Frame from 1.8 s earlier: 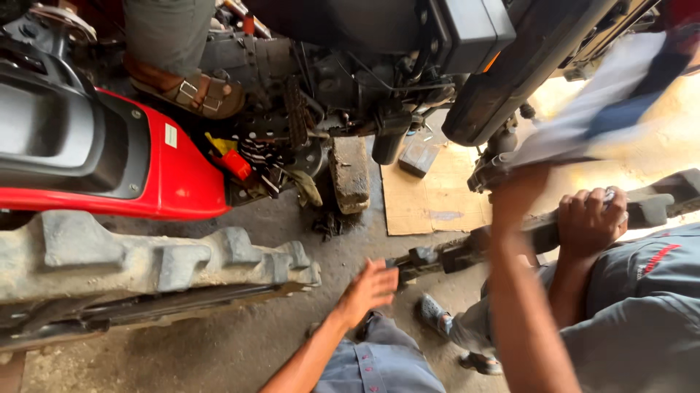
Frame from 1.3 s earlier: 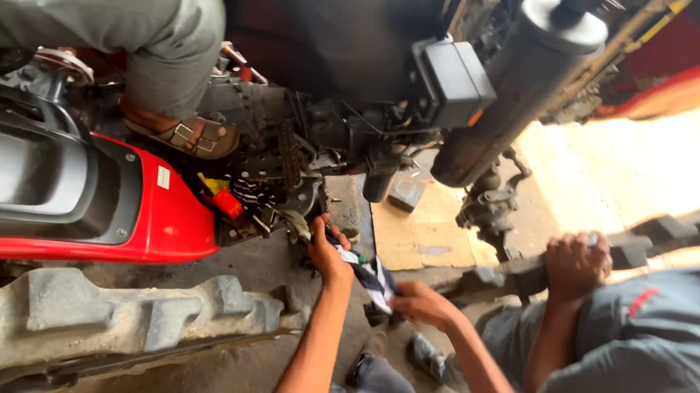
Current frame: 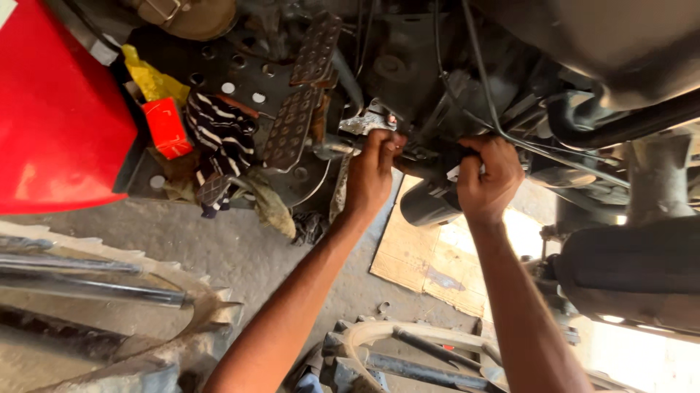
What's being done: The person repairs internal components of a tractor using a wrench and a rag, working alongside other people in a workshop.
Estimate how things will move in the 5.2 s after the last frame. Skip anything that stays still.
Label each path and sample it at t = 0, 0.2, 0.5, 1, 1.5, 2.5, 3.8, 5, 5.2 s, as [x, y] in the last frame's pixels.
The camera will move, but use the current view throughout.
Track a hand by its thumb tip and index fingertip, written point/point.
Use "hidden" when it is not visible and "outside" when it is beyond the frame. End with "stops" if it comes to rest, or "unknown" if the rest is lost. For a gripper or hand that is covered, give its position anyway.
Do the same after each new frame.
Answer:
metal Allen wrench: [392, 122] [394, 119] [406, 122] [426, 127] [431, 124] [431, 126] hidden [432, 119] [429, 124]
left hand: [393, 141]/[397, 137] [411, 141]/[415, 138] [424, 146]/[426, 144] [427, 144]/[422, 143] [428, 140]/[421, 145] [427, 143]/[426, 144] [417, 192]/[427, 180] [423, 139]/[421, 139] [432, 136]/[429, 139]
right hand: [480, 158]/[468, 142] [496, 159]/[487, 140] [495, 156]/[489, 137] [493, 157]/[485, 138] [489, 158]/[484, 140] [490, 160]/[484, 140] [486, 158]/[484, 139] [475, 160]/[477, 152] [475, 158]/[475, 151]

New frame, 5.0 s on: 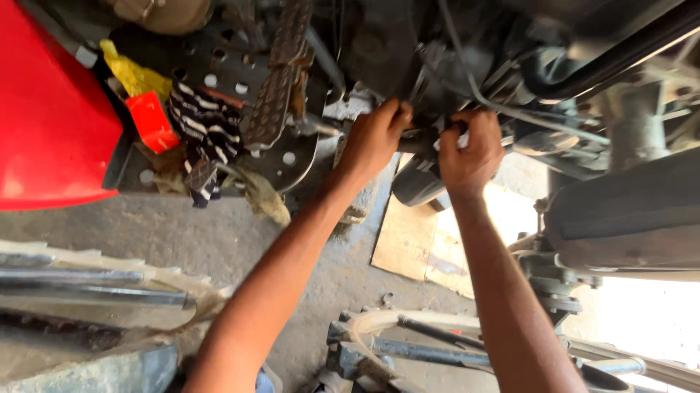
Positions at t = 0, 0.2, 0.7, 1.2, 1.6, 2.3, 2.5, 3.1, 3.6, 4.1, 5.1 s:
left hand: [406, 113]/[405, 113] [416, 110]/[414, 114] [413, 106]/[409, 119] [412, 107]/[411, 118] [415, 107]/[421, 113] [414, 149]/[416, 143] [409, 155]/[414, 144] [406, 157]/[415, 144] [405, 148]/[417, 140] [391, 146]/[405, 134] [402, 141]/[411, 131]

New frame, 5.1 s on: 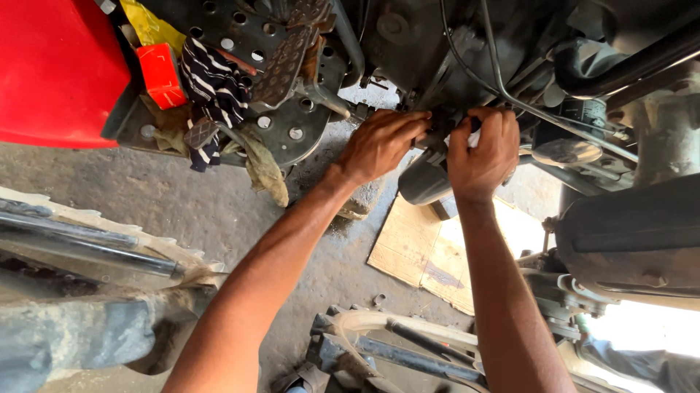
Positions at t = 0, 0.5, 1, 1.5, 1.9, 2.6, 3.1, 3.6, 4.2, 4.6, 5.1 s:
left hand: [415, 133]/[426, 124] [409, 132]/[425, 124] [406, 138]/[423, 124] [402, 135]/[412, 124] [392, 128]/[400, 114] [433, 107]/[428, 108] [431, 102]/[430, 109] [432, 103]/[428, 112] [435, 104]/[435, 102] [436, 108]/[429, 109] [436, 108]/[426, 115]

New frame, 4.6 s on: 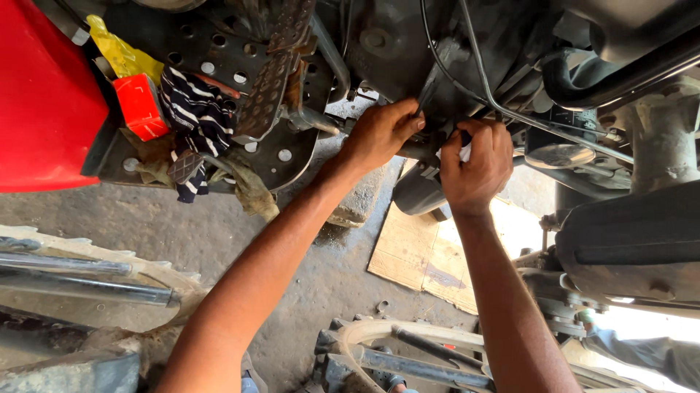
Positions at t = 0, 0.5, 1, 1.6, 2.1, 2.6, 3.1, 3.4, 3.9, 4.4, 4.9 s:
metal Allen wrench: [421, 103] [422, 105] hidden hidden hidden hidden hidden [401, 133] [414, 127] [421, 134] [417, 133]
left hand: [424, 121]/[416, 121] [423, 120]/[413, 127] [436, 90]/[434, 112] [445, 93]/[440, 118] [440, 109]/[437, 120] [425, 133]/[429, 121] [385, 119]/[393, 118] [399, 143]/[405, 139] [409, 143]/[415, 141] [410, 149]/[417, 141] [409, 151]/[415, 137]

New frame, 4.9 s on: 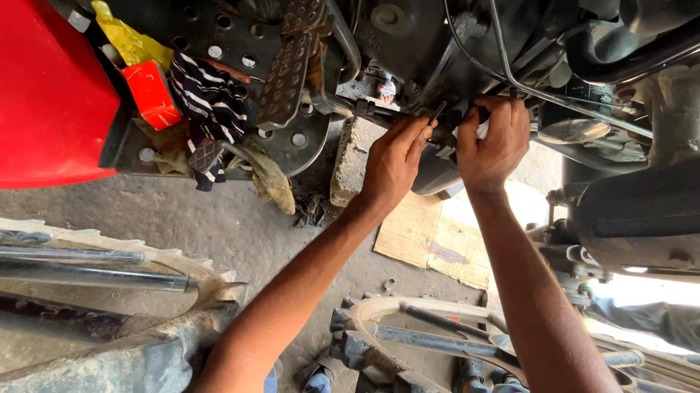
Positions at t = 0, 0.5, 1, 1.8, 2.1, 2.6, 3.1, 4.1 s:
navy and white rag: [481, 124] [481, 126] [482, 126] [481, 127] [483, 126] [481, 126] [481, 126] [409, 228]
metal Allen wrench: [435, 114] [433, 113] [432, 114] [412, 145] [405, 156] [428, 143] [431, 145] [415, 165]
left hand: [427, 132]/[433, 117] [429, 131]/[432, 115] [427, 129]/[430, 117] [437, 173]/[439, 162] [406, 161]/[407, 150] [427, 141]/[424, 130] [425, 139]/[422, 130] [425, 138]/[425, 136]
right hand: [476, 112]/[479, 107] [476, 113]/[480, 107] [476, 112]/[481, 106] [477, 112]/[481, 107] [477, 112]/[483, 107] [476, 112]/[481, 106] [476, 112]/[481, 106] [411, 182]/[398, 195]

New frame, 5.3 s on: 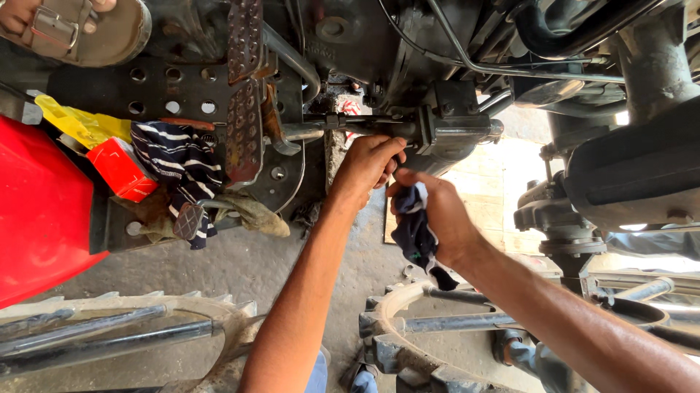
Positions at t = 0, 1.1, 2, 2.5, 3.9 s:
navy and white rag: [416, 231] [392, 213] [420, 234] [424, 226] [402, 192]
left hand: [401, 140]/[399, 161] [391, 152]/[387, 158] [400, 143]/[400, 162] [401, 143]/[401, 161] [391, 143]/[403, 152]
right hand: [405, 176]/[392, 197] [381, 181]/[385, 192] [403, 179]/[393, 205] [412, 160]/[401, 185] [396, 160]/[414, 167]

